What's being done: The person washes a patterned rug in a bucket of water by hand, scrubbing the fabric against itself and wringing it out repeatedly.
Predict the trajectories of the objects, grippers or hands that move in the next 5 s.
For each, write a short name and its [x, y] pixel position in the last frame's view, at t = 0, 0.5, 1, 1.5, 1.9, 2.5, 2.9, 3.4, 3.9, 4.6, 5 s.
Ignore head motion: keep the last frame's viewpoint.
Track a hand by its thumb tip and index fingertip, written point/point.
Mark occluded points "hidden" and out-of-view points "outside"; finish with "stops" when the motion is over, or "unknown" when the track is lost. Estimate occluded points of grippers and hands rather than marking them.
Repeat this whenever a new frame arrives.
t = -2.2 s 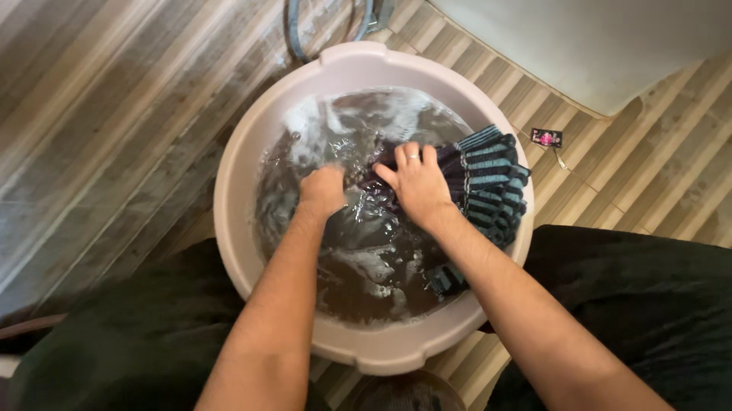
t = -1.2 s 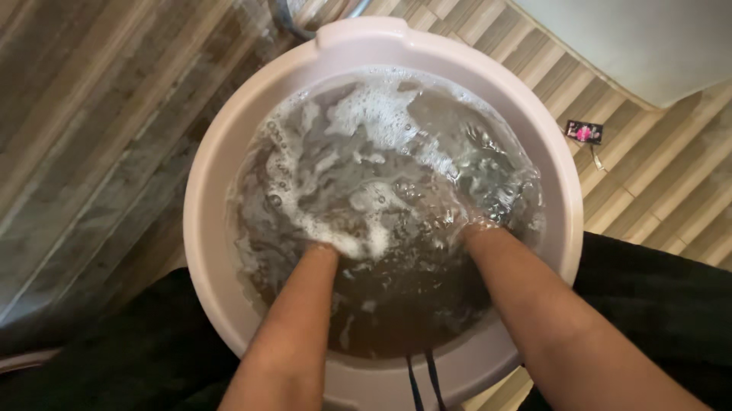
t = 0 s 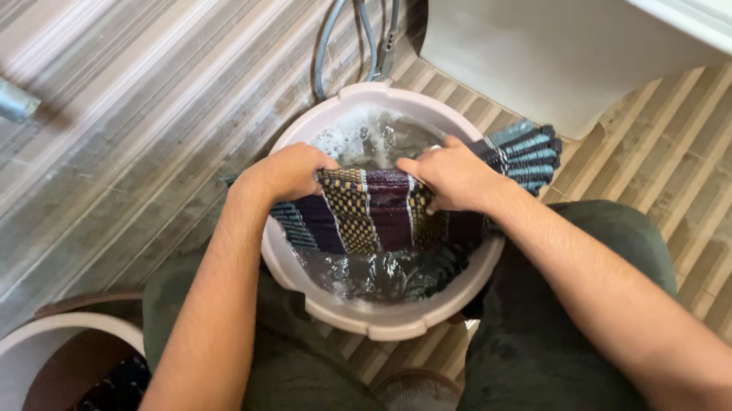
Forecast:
striped woven rug with teal ends: [389, 211] [381, 196] [386, 193] [383, 189] [386, 195] [393, 203] [460, 194] [474, 194] [404, 222] [478, 194] [481, 189]
left hand: [318, 183]/[333, 179] [318, 168]/[322, 146] [336, 158]/[330, 148] [324, 142]/[323, 144] [341, 153]/[342, 155] [354, 176]/[350, 157] [362, 169]/[357, 151] [354, 157]/[349, 138] [356, 157]/[349, 142] [359, 159]/[353, 149] [354, 155]/[352, 149]
right hand: [433, 212]/[399, 169] [403, 162]/[390, 128] [418, 156]/[405, 129] [400, 143]/[404, 130] [412, 148]/[387, 139] [409, 214]/[381, 207] [409, 218]/[402, 206] [423, 224]/[412, 220] [383, 225]/[374, 214] [344, 216]/[340, 198] [370, 250]/[359, 235]

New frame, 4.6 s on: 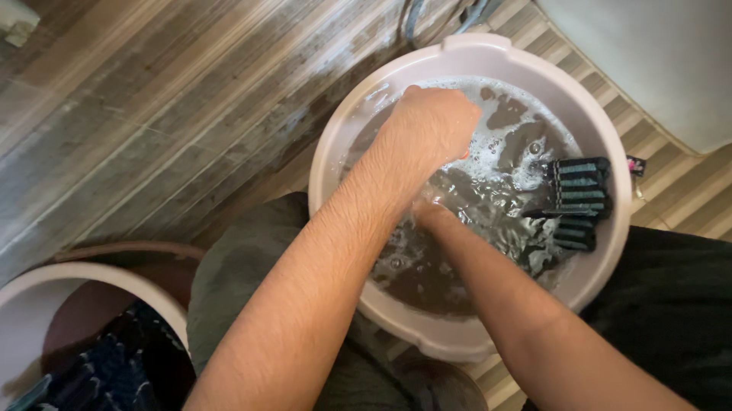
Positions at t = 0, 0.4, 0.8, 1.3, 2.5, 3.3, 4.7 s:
striped woven rug with teal ends: [560, 205] [564, 199] [497, 230] [480, 217] [480, 193] [483, 180] [461, 205]
left hand: [455, 151]/[447, 137] [449, 146]/[446, 136] [447, 136]/[444, 125] [474, 64]/[449, 66] [433, 71]/[404, 59] [402, 142]/[400, 94] [474, 118]/[432, 122]
right hand: [395, 200]/[392, 177] [416, 241]/[406, 222] [433, 243]/[421, 226] [499, 197]/[498, 169] [506, 112]/[505, 65] [549, 76]/[565, 40] [455, 159]/[470, 110]

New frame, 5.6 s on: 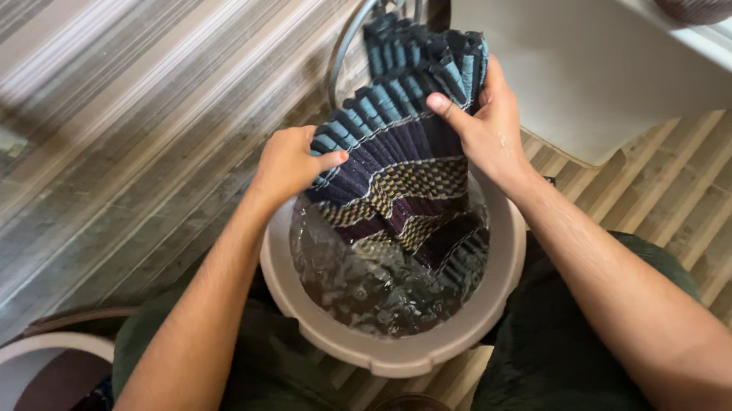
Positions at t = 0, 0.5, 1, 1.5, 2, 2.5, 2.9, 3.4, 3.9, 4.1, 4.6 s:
striped woven rug with teal ends: [412, 200] [405, 199] [388, 223] [392, 209] [395, 206] [394, 186] [400, 181] [392, 206] [408, 191] [404, 199] [406, 217]
left hand: [345, 163]/[328, 147] [393, 119]/[360, 98] [400, 103]/[388, 97] [367, 171]/[358, 106] [361, 128]/[336, 116] [361, 121]/[353, 132] [380, 153]/[371, 157] [373, 221]/[369, 112] [410, 191]/[403, 93] [401, 201]/[392, 99] [396, 242]/[399, 161]
right hand: [427, 100]/[451, 48] [404, 111]/[426, 83] [362, 204]/[392, 121] [393, 192]/[408, 125] [413, 148]/[430, 96] [392, 177]/[423, 131] [386, 193]/[420, 141] [404, 216]/[394, 170] [434, 194]/[429, 138] [421, 212]/[409, 168] [420, 239]/[409, 195]

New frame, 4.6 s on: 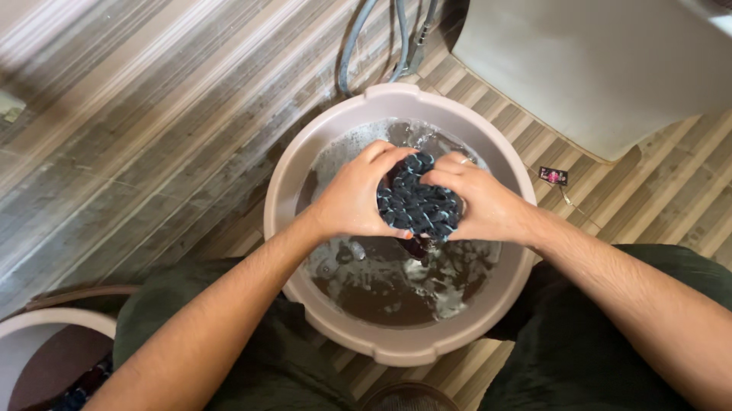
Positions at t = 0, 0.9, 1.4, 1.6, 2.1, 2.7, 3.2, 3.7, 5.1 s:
striped woven rug with teal ends: [419, 211] [413, 223] [408, 237] [398, 238] [398, 237] [398, 235] [408, 259] [430, 211] [376, 166]
left hand: [407, 236]/[413, 152] [400, 225]/[403, 180] [395, 181]/[374, 190] [382, 191]/[360, 200] [379, 216]/[356, 225] [387, 201]/[363, 211] [399, 174]/[370, 180] [368, 87]/[372, 75] [307, 145]/[360, 125]
right hand: [431, 234]/[423, 188] [414, 235]/[406, 196] [403, 188]/[414, 186] [390, 193]/[411, 193] [388, 213]/[399, 221] [399, 213]/[399, 217] [406, 216]/[439, 193] [431, 148]/[469, 76] [390, 198]/[399, 118]

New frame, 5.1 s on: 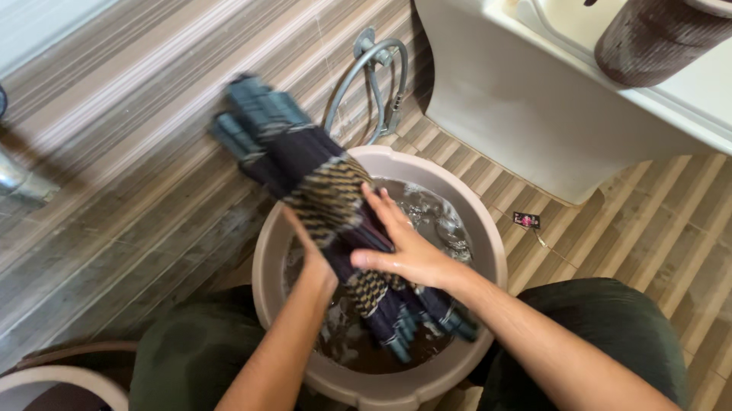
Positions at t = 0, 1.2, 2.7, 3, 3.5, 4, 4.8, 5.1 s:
striped woven rug with teal ends: [349, 228] [385, 238] [399, 233] [404, 228] [385, 235] [400, 243] [371, 274] [381, 274]
left hand: [291, 210]/[337, 191] [337, 202]/[334, 184] [398, 246]/[377, 206] [389, 238]/[381, 198] [393, 247]/[376, 196] [389, 270]/[363, 219] [372, 292]/[338, 257] [379, 288]/[348, 257]
right hand: [357, 260]/[365, 190] [412, 283]/[383, 243] [391, 238]/[395, 178] [400, 244]/[388, 181] [388, 261]/[366, 201] [401, 242]/[397, 169] [392, 271]/[415, 235] [399, 269]/[428, 245]

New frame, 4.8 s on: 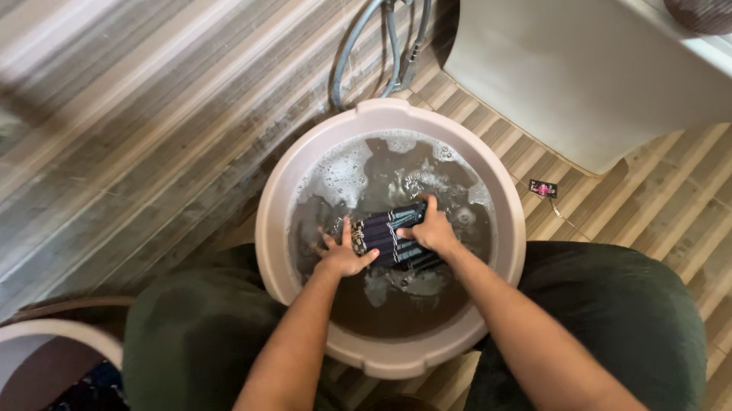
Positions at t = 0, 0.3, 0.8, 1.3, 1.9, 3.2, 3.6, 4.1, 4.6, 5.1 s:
striped woven rug with teal ends: [377, 236] [387, 237] [396, 238] [406, 238] [403, 227] [412, 197] [411, 239] [385, 252] [391, 257] [397, 262]
left hand: [378, 255]/[343, 218] [386, 250]/[353, 219] [395, 268]/[378, 246] [388, 250]/[378, 226] [412, 226]/[396, 135] [408, 220]/[402, 167] [409, 258]/[394, 227] [396, 270]/[382, 250] [382, 265]/[365, 248] [396, 282]/[385, 257]
right hand: [401, 233]/[425, 196] [406, 232]/[436, 209] [419, 250]/[443, 237] [422, 221]/[443, 189] [418, 199]/[378, 142] [431, 208]/[412, 155] [428, 250]/[403, 223] [391, 257]/[375, 234] [384, 254]/[382, 226] [411, 285]/[397, 242]

